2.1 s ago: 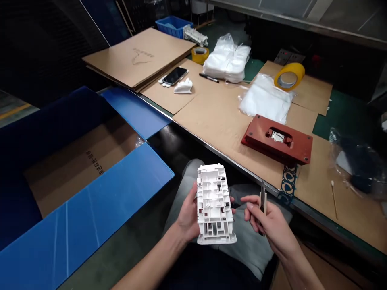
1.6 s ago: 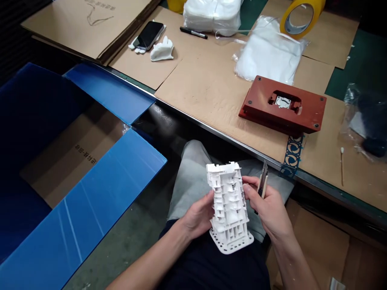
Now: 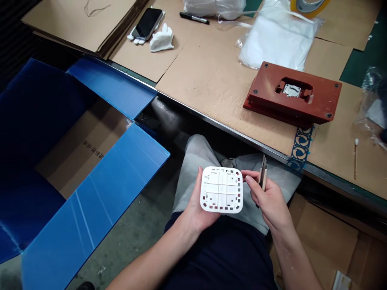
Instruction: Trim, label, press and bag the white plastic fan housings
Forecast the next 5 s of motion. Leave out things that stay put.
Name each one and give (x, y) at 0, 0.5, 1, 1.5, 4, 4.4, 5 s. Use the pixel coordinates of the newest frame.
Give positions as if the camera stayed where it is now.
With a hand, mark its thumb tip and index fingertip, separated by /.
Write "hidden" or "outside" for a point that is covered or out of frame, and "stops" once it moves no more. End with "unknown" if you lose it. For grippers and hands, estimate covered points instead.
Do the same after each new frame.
white plastic fan housing: (221, 190) (218, 188) (216, 187) (209, 191) hidden (189, 182) (193, 171)
craft knife with cream handle: (263, 176) (258, 176) (258, 176) (258, 176) (244, 201) (250, 201) (251, 202)
left hand: (206, 168)/(228, 173) (212, 175)/(229, 175) stops
right hand: (246, 176)/(242, 172) (242, 178)/(238, 174) (242, 177)/(239, 173) (242, 177)/(239, 174) (267, 209)/(247, 200) (268, 210)/(247, 200) (264, 211)/(249, 201)

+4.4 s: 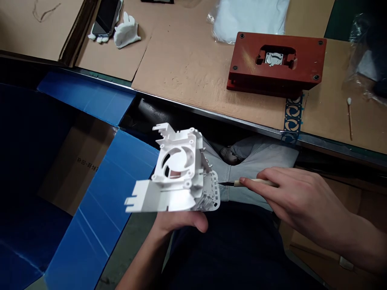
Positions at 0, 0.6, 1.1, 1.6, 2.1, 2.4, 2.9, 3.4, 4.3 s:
white plastic fan housing: (178, 177) (181, 165) (184, 162) (185, 163) (181, 162) (180, 163) (182, 163) (192, 168) (205, 174)
craft knife with cream handle: (247, 183) (248, 185) (246, 185) (245, 186) (241, 189) (241, 188) (245, 185) (258, 165) (253, 165)
left hand: (205, 226)/(199, 157) (201, 208)/(197, 159) (204, 202)/(204, 159) (203, 201)/(205, 161) (183, 190)/(201, 160) (195, 202)/(203, 167) (198, 200)/(205, 169) unknown
right hand: (265, 189)/(244, 183) (262, 190)/(245, 184) (261, 191)/(244, 184) (259, 192)/(243, 186) (255, 195)/(240, 189) (256, 195)/(244, 193) (260, 193)/(243, 185) (266, 175)/(259, 161) (255, 172)/(242, 160)

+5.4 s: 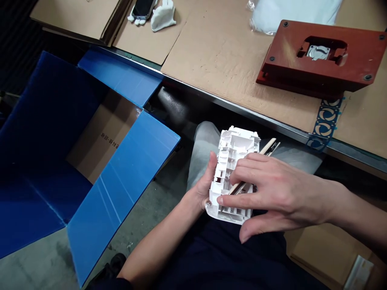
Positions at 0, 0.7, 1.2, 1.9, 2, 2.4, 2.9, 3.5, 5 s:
white plastic fan housing: (233, 173) (232, 172) (218, 159) (194, 145) (193, 144) (192, 144) (192, 144) (190, 144) hidden
craft knife with cream handle: (255, 164) (258, 162) (273, 144) (255, 163) (255, 163) (255, 164) (256, 163) (251, 167) (312, 134)
left hand: (213, 150)/(244, 156) (212, 149)/(246, 155) (219, 156)/(219, 149) (211, 148)/(188, 125) (211, 147)/(186, 124) stops
right hand: (243, 239)/(220, 205) (245, 226)/(227, 200) (268, 151)/(266, 136) (244, 171)/(250, 151) (243, 172)/(251, 150) (244, 173)/(248, 154) (244, 170)/(250, 150) (235, 179)/(245, 158) (266, 165)/(258, 145)

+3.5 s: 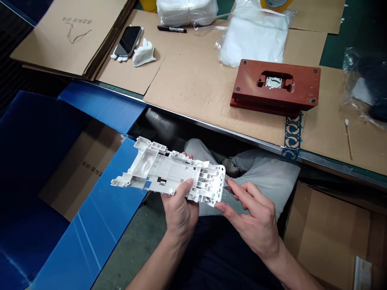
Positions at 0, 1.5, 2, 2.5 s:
white plastic fan housing: (173, 173) hidden hidden (225, 225)
craft knife with cream handle: (233, 190) (277, 157) (277, 157) (249, 176)
right hand: (219, 205)/(227, 180) (244, 188)/(236, 168) (242, 192)/(237, 174) (239, 182)/(238, 174)

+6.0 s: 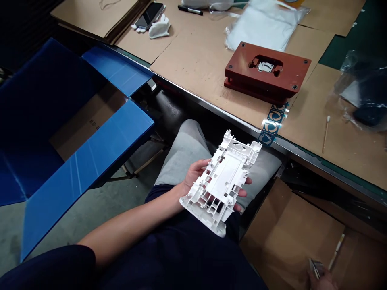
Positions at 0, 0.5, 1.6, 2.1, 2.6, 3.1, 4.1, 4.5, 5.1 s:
white plastic fan housing: (222, 183) (206, 173) (203, 159) (204, 159) (201, 164) (206, 166) (205, 165) (206, 164) (199, 162)
craft knife with cream handle: (314, 269) (324, 260) (226, 163) (228, 164) (223, 166) (220, 176) (219, 172) (218, 173) (218, 166)
silver metal plate with yellow strips: (318, 267) (309, 245) (211, 156) (209, 153) (202, 156) (204, 164) (203, 163) (203, 162) (199, 154)
left hand: (213, 160)/(248, 176) (194, 154)/(230, 158) (200, 157)/(209, 146) (197, 154)/(208, 146) (194, 152)/(210, 155) (206, 174)/(204, 150) (207, 172)/(203, 149) (207, 172)/(203, 147) (206, 167)/(199, 145)
right hand: (307, 265)/(318, 271) (308, 239)/(315, 248) (211, 157)/(221, 150) (212, 158)/(216, 152) (207, 161)/(209, 154) (205, 172)/(209, 168) (205, 170)/(209, 166) (205, 168)/(210, 164) (206, 162)/(209, 155)

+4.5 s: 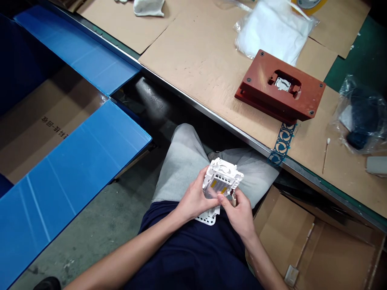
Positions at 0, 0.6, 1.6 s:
white plastic fan housing: (219, 188) (212, 185) (209, 188)
silver metal plate with yellow strips: (219, 188) (214, 180) (209, 181)
left hand: (223, 198)/(214, 167) (221, 193)/(209, 164) (216, 181)/(210, 168)
right hand: (219, 193)/(221, 185) (221, 187)/(221, 176) unknown

